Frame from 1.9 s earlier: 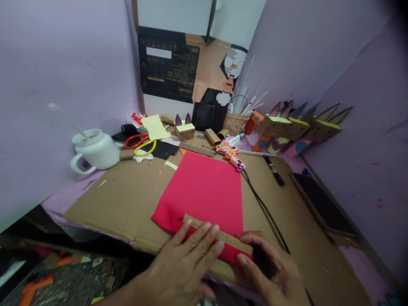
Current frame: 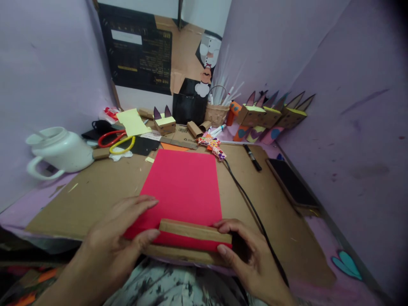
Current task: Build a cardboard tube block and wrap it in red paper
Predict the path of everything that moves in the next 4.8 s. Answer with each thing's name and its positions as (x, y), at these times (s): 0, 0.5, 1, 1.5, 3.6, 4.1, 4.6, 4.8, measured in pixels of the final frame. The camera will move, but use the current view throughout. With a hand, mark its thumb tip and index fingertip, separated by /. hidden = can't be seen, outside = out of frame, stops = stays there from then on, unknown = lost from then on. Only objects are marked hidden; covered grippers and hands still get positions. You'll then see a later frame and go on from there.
red paper sheet: (182, 192) (179, 202) (179, 202) (175, 204) hidden hidden (177, 192) (175, 192)
long brown cardboard tube: (195, 231) (189, 228) (187, 219) (185, 220) hidden hidden (190, 215) (190, 215)
floral hot glue gun: (211, 144) (211, 144) (211, 144) (211, 144) (211, 144) (210, 142) (212, 132) (215, 137)
left hand: (153, 228)/(157, 204) (201, 187)/(207, 174) (201, 188)/(207, 175) unknown
right hand: (222, 244)/(220, 234) (221, 249)/(201, 227) (191, 243)/(189, 214) (187, 248)/(186, 217) (271, 162)/(268, 159) (211, 152)/(219, 156) (208, 147)/(215, 145) (213, 150)/(226, 159)

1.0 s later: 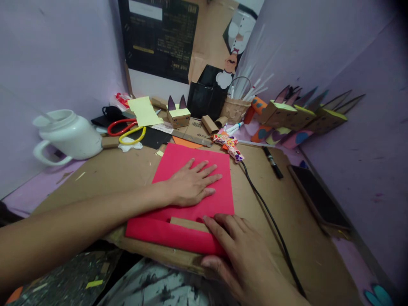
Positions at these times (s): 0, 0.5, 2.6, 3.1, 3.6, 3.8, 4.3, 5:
red paper sheet: (190, 204) (186, 206) hidden hidden (188, 193) (186, 193) stops
floral hot glue gun: (228, 144) (228, 144) (228, 144) (226, 140) (232, 129) (239, 136) (243, 194) (248, 201)
right hand: (203, 255)/(201, 220) (198, 259)/(198, 222) (302, 172)/(296, 167) (228, 151)/(235, 157) (227, 146)/(235, 145) (238, 152)/(252, 164) (237, 216)/(226, 205) (245, 222)/(246, 235)

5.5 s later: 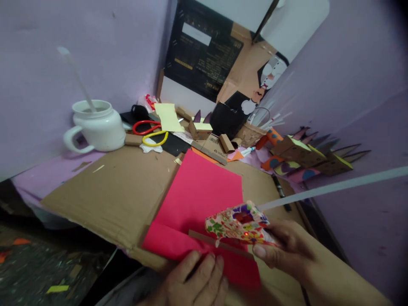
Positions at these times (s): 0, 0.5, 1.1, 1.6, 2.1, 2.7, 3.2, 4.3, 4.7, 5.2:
long brown cardboard tube: (217, 241) hidden hidden (219, 246) (219, 242) (207, 238) (216, 241) stops
floral hot glue gun: (238, 225) (218, 229) (223, 229) (220, 230) (232, 227) (245, 237) (260, 245) (296, 268) (305, 274) (305, 276)
left hand: (219, 293)/(223, 281) (217, 290)/(225, 279) (219, 299)/(225, 283) (220, 295)/(223, 281) (215, 300)/(224, 282) (215, 300)/(224, 282) (213, 298)/(225, 280) (212, 304)/(225, 279) stops
right hand: (247, 247)/(230, 232) (227, 250)/(214, 225) (232, 251)/(217, 229) (230, 252)/(217, 231) (238, 252)/(219, 225) (256, 262)/(233, 233) (270, 269)/(252, 245) (307, 294)/(289, 275) (316, 303)/(290, 273) (316, 301)/(292, 279)

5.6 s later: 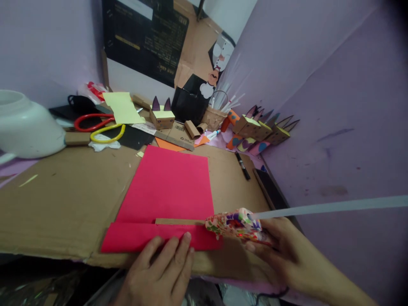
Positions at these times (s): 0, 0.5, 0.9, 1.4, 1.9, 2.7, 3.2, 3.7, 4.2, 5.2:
floral hot glue gun: (236, 225) (227, 224) (246, 224) (254, 232) (256, 226) (228, 221) (226, 155) (211, 150) stops
left hand: (181, 277)/(192, 255) (183, 277)/(193, 255) (180, 277)/(192, 253) (181, 274)/(193, 255) (181, 274)/(193, 255) (183, 278)/(193, 256) (181, 268)/(191, 252) (180, 271)/(190, 254) (185, 249)/(190, 250) (194, 168)/(190, 158)
right hand: (246, 240)/(233, 227) (238, 241)/(224, 224) (252, 240)/(240, 230) (257, 250)/(248, 240) (258, 243)/(247, 232) (236, 240)/(226, 227) (226, 162)/(230, 164) (222, 159)/(224, 153) (205, 265)/(210, 206) (204, 253)/(197, 199)

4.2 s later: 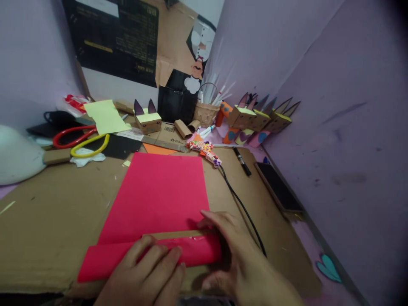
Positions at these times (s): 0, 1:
left hand: (173, 272)/(182, 269) (186, 171)/(182, 160)
right hand: (201, 286)/(202, 215) (198, 272)/(186, 209)

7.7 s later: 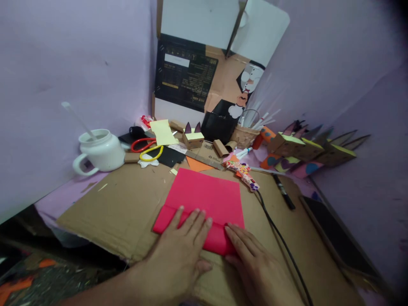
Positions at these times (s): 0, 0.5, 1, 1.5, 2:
left hand: (214, 263)/(212, 225) (178, 279)/(195, 248) outside/(230, 271) unknown
right hand: (231, 249)/(222, 231) (228, 248)/(223, 227) (230, 245)/(225, 226) (227, 250)/(226, 230) (224, 257)/(223, 232)

